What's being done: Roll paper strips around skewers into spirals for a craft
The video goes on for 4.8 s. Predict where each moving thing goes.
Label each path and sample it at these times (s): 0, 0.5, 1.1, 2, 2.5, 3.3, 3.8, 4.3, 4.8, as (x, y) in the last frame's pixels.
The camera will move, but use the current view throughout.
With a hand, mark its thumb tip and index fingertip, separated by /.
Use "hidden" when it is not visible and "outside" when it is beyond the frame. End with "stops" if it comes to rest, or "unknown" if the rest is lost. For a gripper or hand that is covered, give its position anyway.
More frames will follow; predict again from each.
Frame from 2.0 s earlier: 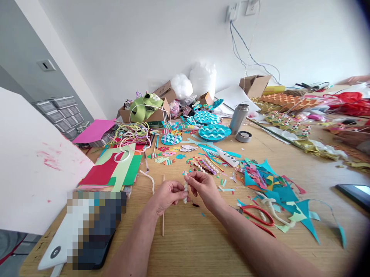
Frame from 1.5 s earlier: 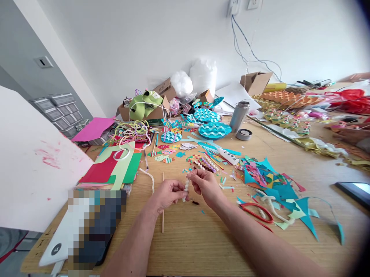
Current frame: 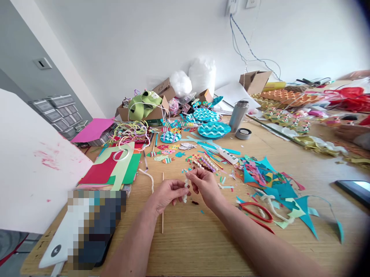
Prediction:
cream spiral pipe cleaner: (186, 188) (184, 193) (175, 176) (185, 190) (180, 182) (171, 175) (172, 176) (183, 186) (189, 175)
left hand: (189, 190)/(190, 189) (188, 191)/(186, 195) (178, 176)/(178, 177) (189, 189)/(187, 192) (183, 182)/(182, 186) (177, 175)/(175, 177) (177, 175)/(174, 178) (187, 186)/(184, 186) (185, 183)/(184, 179)
right hand: (186, 172)/(191, 179) (184, 176)/(190, 182) (176, 187)/(180, 191) (183, 175)/(188, 183) (185, 173)/(184, 179) (179, 183)/(180, 188) (178, 186)/(178, 190) (182, 179)/(183, 182) (191, 167)/(195, 174)

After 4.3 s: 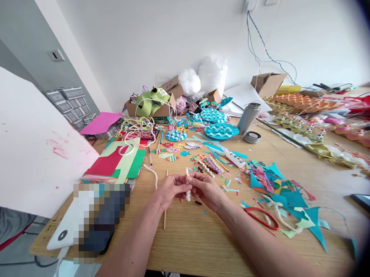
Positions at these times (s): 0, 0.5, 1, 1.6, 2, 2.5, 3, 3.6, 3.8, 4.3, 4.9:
cream spiral pipe cleaner: (188, 185) (195, 174) (197, 172) (196, 172) (197, 173) (197, 171) (196, 171) (195, 173) (191, 171) (187, 184) (187, 186)
left hand: (192, 185)/(189, 185) (191, 182)/(189, 177) (190, 182)/(188, 179) (189, 180)/(188, 179) (190, 179)/(189, 179) (190, 178)/(188, 179) (189, 180)/(187, 180) (189, 179)/(191, 182) (188, 178)/(188, 181) (191, 183)/(189, 183) (191, 183)/(192, 185)
right hand: (188, 178)/(188, 181) (198, 167)/(201, 174) (188, 178)/(189, 181) (189, 175)/(189, 180) (189, 175)/(189, 181) (188, 175)/(189, 181) (187, 176)/(189, 180) (197, 168)/(194, 173) (209, 160)/(196, 166) (196, 168)/(195, 177) (194, 172)/(194, 178)

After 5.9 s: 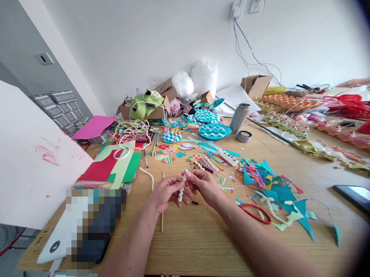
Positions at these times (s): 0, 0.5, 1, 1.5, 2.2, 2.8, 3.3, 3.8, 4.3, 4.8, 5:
cream spiral pipe cleaner: (182, 188) (172, 173) (172, 174) (172, 177) (211, 154) (214, 159) (211, 162) stops
long cream pipe cleaner: (150, 175) (150, 175) (150, 175) (150, 175) (150, 175) (150, 175) (150, 175) (150, 175) (150, 175) (148, 175) (151, 166)
left hand: (185, 182)/(188, 186) (175, 171)/(175, 174) (174, 171)/(174, 174) (173, 170)/(171, 172) (152, 164)/(154, 163) (125, 164)/(133, 162) (136, 162)/(140, 163) (137, 162)/(139, 163) (138, 161)/(139, 163) (152, 180)/(152, 183) (153, 172)/(154, 174)
right hand: (187, 173)/(185, 179) (180, 182)/(181, 185) (179, 183)/(183, 188) (179, 187)/(181, 190) (214, 158)/(216, 163) (220, 163)/(221, 167) (219, 165)/(221, 171) (221, 165)/(223, 173) (219, 160)/(220, 167) (196, 182)/(196, 187) (176, 185)/(176, 191)

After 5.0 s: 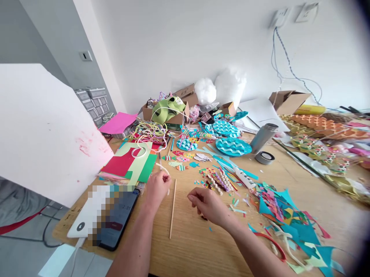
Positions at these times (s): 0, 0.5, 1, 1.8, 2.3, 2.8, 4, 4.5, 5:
long cream pipe cleaner: (166, 171) (189, 171) (196, 175) (209, 199) (206, 205) (200, 220) (211, 207) (207, 209) (209, 211)
wooden skewer: (173, 208) (173, 208) (173, 208) (173, 208) (168, 194) (169, 186) (174, 190) (180, 195) (180, 195)
left hand: (168, 177)/(168, 179) (183, 178)/(183, 183) (182, 177)/(181, 182) (180, 177)/(177, 178) (176, 186)/(177, 187) (166, 171)/(166, 167) (187, 184)/(190, 181) (194, 191)/(194, 180) (194, 191)/(195, 182)
right hand: (190, 196)/(189, 202) (186, 169)/(188, 176) (197, 170)/(194, 175) (191, 185)/(194, 192) (191, 186)/(190, 191) (182, 205)/(178, 208) (203, 183)/(199, 187) (197, 185)/(196, 187) (199, 185)/(196, 189)

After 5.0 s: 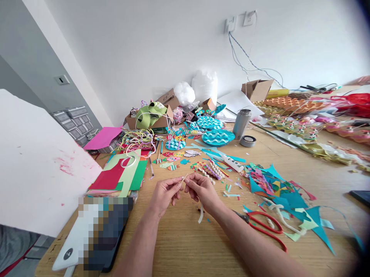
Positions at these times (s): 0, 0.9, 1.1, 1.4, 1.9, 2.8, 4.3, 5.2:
long cream pipe cleaner: (200, 201) (201, 202) (201, 202) (202, 202) (204, 205) (202, 209) (199, 207) (200, 207)
wooden skewer: (171, 192) (172, 192) (172, 192) (171, 192) (169, 197) (170, 201) (167, 197) (168, 196)
left hand: (183, 185)/(184, 177) (183, 184)/(185, 179) (183, 184)/(185, 178) (182, 184)/(187, 178) (180, 188)/(189, 178) (184, 184)/(184, 185) stops

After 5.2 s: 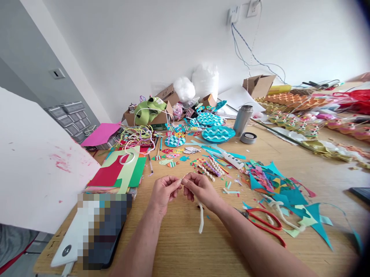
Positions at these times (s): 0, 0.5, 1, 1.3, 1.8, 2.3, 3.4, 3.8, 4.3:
long cream pipe cleaner: (200, 204) (200, 204) (181, 189) (184, 194) (182, 191) (178, 167) (182, 170) (186, 169) (184, 158)
wooden skewer: (168, 194) (168, 195) (165, 192) (165, 194) (166, 195) (162, 203) (165, 204) (169, 206) (172, 201)
left hand: (183, 181)/(181, 182) (181, 180)/(180, 182) (179, 178)/(177, 180) (181, 180)/(179, 182) (183, 182)/(180, 183) (186, 188)/(185, 190) (190, 192)/(191, 198) (175, 178)/(172, 184) (165, 171)/(168, 177)
right hand: (182, 180)/(184, 185) (181, 182)/(184, 187) (188, 172)/(183, 178) (184, 182)/(178, 178) (186, 183)/(179, 184) (182, 183)/(186, 186) (184, 186)/(190, 190) (194, 169)/(192, 173) (172, 194)/(172, 195)

